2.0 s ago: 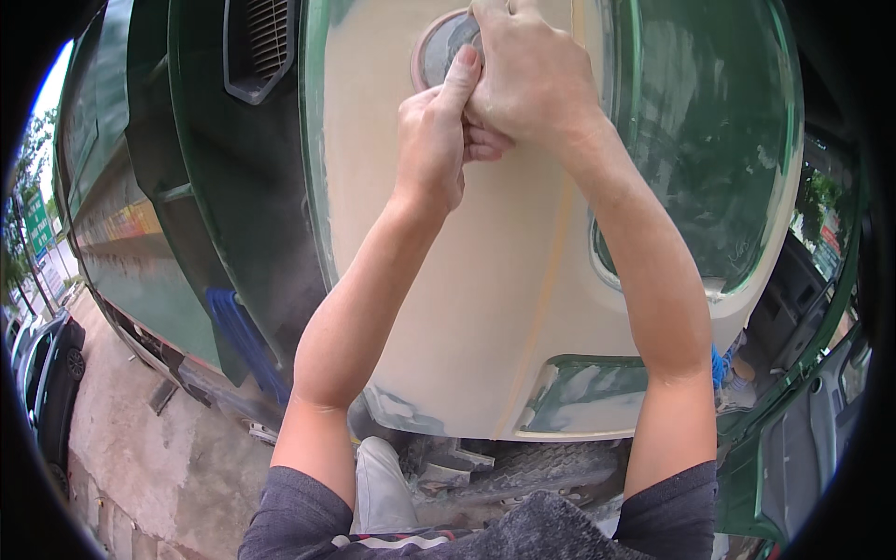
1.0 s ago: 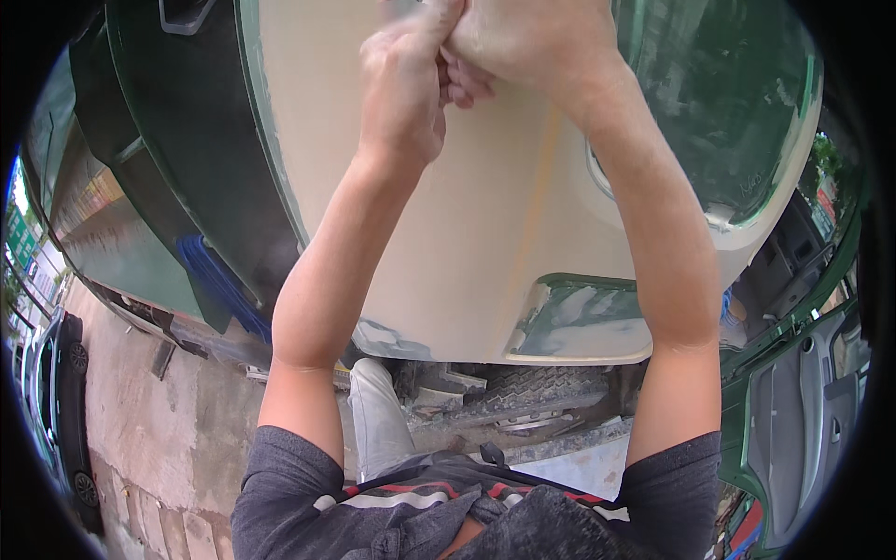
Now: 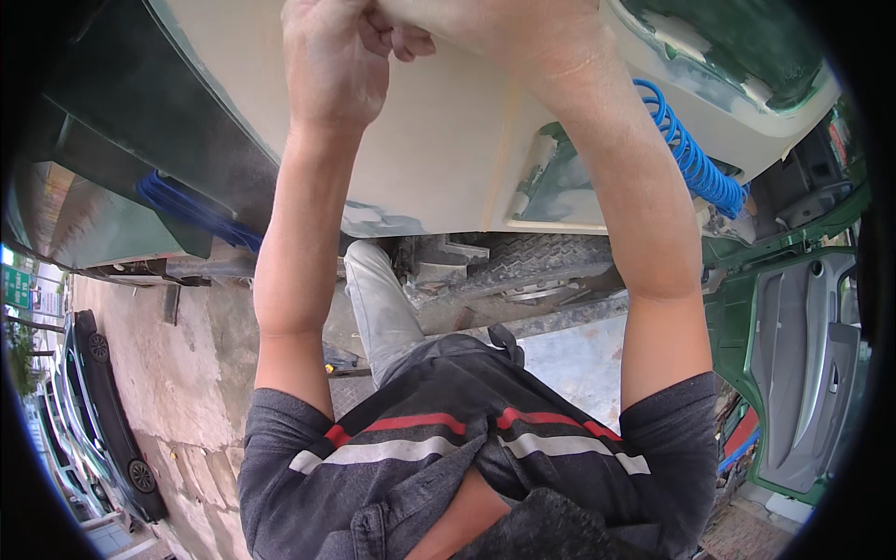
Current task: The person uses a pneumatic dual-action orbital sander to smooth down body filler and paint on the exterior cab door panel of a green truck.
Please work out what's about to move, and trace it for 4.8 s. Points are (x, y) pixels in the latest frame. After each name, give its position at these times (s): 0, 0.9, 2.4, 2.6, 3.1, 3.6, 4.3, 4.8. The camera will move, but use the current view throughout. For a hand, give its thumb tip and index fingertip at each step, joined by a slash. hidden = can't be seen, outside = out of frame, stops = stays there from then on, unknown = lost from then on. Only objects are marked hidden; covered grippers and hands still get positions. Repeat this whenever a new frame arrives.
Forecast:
pneumatic orbital sander with pink-edged pad: hidden (432, 123) (367, 207) (399, 187) (399, 170) (403, 111) (374, 78) (347, 61)
left hand: outside (423, 180)/(443, 171) (358, 239)/(377, 217) (385, 235)/(404, 209) (377, 228)/(396, 191) (365, 177)/(397, 140) (332, 149)/(379, 105) (332, 84)/(393, 80)

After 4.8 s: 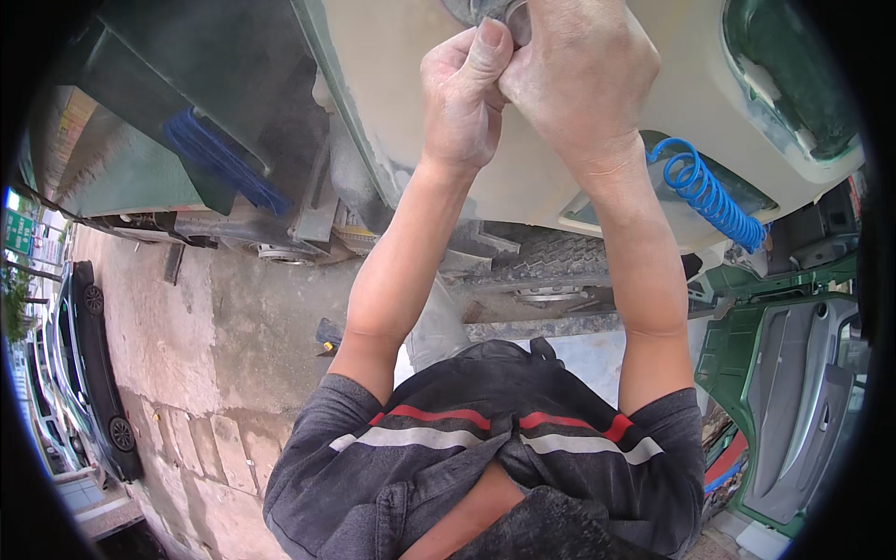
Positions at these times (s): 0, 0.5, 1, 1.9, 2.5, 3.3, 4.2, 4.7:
pneumatic orbital sander with pink-edged pad: (493, 13) (444, 97) (423, 136) outside outside outside (472, 167) hidden
left hand: (484, 28)/(529, 48) (421, 142)/(460, 143) (402, 182)/(438, 159) outside/(510, 22) outside (454, 32)/(502, 34) (457, 213)/(467, 179) outside
right hand: (504, 45)/(500, 5) (436, 132)/(418, 105) (418, 177)/(393, 152) outside outside (481, 15)/outside (464, 197)/(456, 181) outside

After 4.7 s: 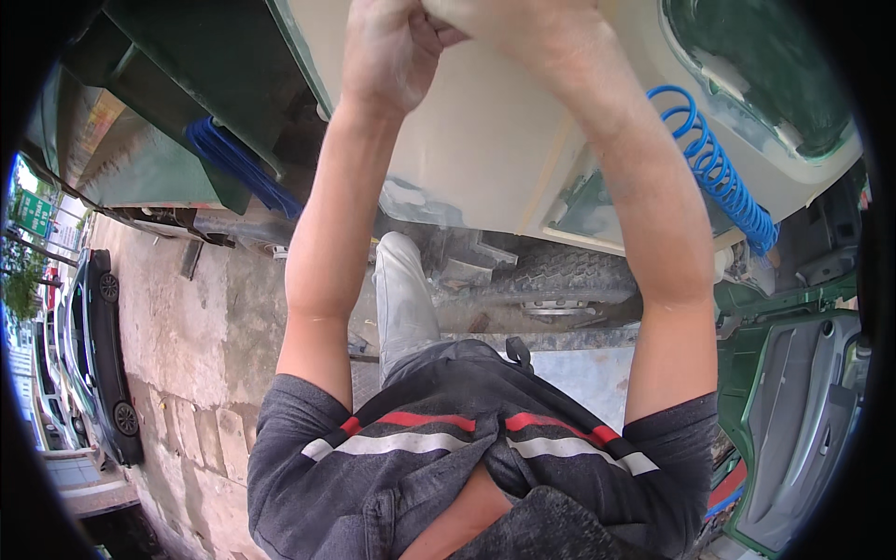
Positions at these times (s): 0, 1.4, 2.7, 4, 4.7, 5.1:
pneumatic orbital sander with pink-edged pad: hidden (494, 25) (467, 19) (417, 75) (509, 109) (491, 132)
left hand: outside (462, 80)/(500, 77) (458, 52)/(479, 67) (382, 117)/(421, 108) (498, 168)/(485, 148) (480, 178)/(471, 166)
right hand: outside (485, 63)/(485, 23) (452, 51)/(475, 6) (394, 111)/(402, 76) (468, 118)/(505, 105) (466, 144)/(503, 134)

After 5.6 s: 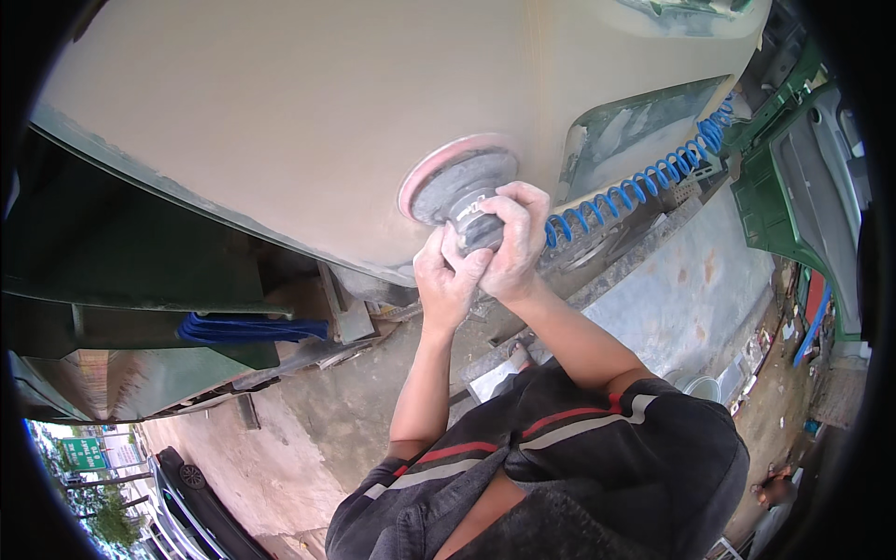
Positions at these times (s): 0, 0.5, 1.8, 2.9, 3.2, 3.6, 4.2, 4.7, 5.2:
pneumatic orbital sander with pink-edged pad: (468, 199) (487, 160) (391, 178) (454, 95) (338, 162) (498, 50) (441, 68) (279, 168) (356, 104)
left hand: (489, 249)/(467, 230) (516, 217)/(485, 203) (407, 244)/(413, 218) (499, 161)/(471, 167) (361, 231)/(386, 203) (557, 109)/(513, 135) (485, 132)/(474, 143) (272, 262)/(298, 198) (337, 192)/(377, 147)
right hand: (454, 229)/(488, 199) (467, 192)/(510, 159) (387, 219)/(395, 178) (446, 142)/(474, 81) (352, 209)/(339, 166) (484, 94)/(517, 26) (443, 124)/(464, 46) (297, 228)/(275, 190) (354, 162)/(357, 115)

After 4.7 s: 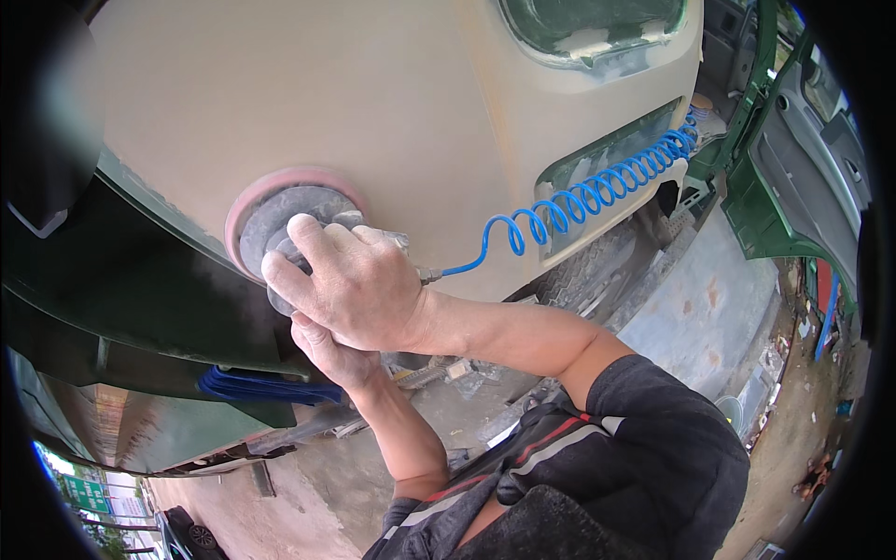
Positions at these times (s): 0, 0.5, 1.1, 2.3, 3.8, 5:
pneumatic orbital sander with pink-edged pad: (297, 241) (351, 190) (342, 157) (336, 65) (168, 94) (165, 168)
left hand: (293, 316)/(312, 266) (343, 258)/(371, 222) (328, 215)/(370, 203) (365, 96)/(392, 157) (174, 99)/(262, 79) unknown
right hand: (313, 288)/(295, 257) (354, 234)/(352, 199) (347, 203)/(340, 159) (360, 94)/(353, 30) (204, 85)/(160, 57) unknown

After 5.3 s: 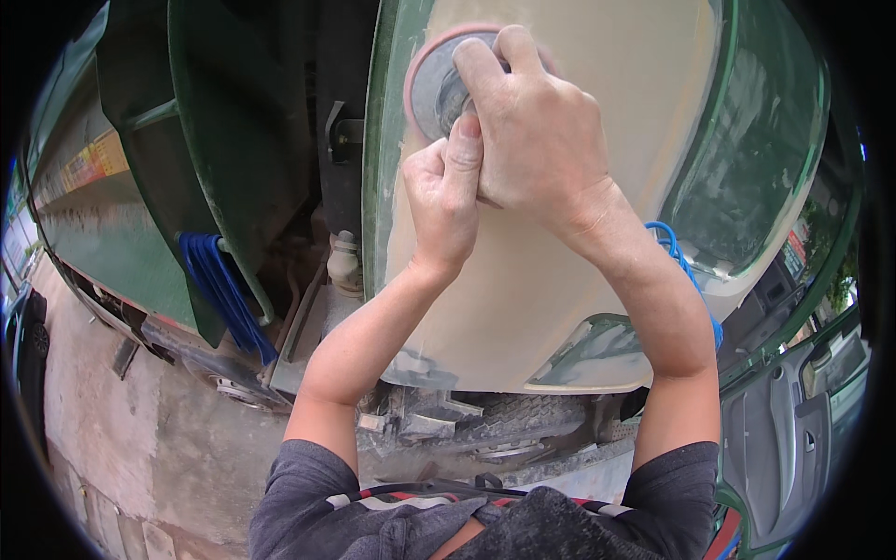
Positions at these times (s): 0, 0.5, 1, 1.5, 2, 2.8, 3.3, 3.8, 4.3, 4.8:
pneumatic orbital sander with pink-edged pad: (456, 91) (455, 108) outside outside outside (518, 18) (634, 86) (493, 51) (633, 92) (479, 73)
left hand: (456, 121)/(495, 159) (431, 150)/(472, 161) outside (690, 3)/(675, 45) outside/(518, 5) (431, 19)/(475, 38) (649, 101)/(632, 146) (402, 74)/(424, 51) (642, 107)/(630, 154) (379, 100)/(404, 84)
right hand: (477, 117)/(474, 70) (462, 142)/(458, 95) outside (675, 5)/outside (499, 12)/outside (457, 44)/(489, 5) (628, 106)/(659, 82) (436, 70)/(471, 25) (624, 120)/(659, 92) (430, 100)/(463, 53)

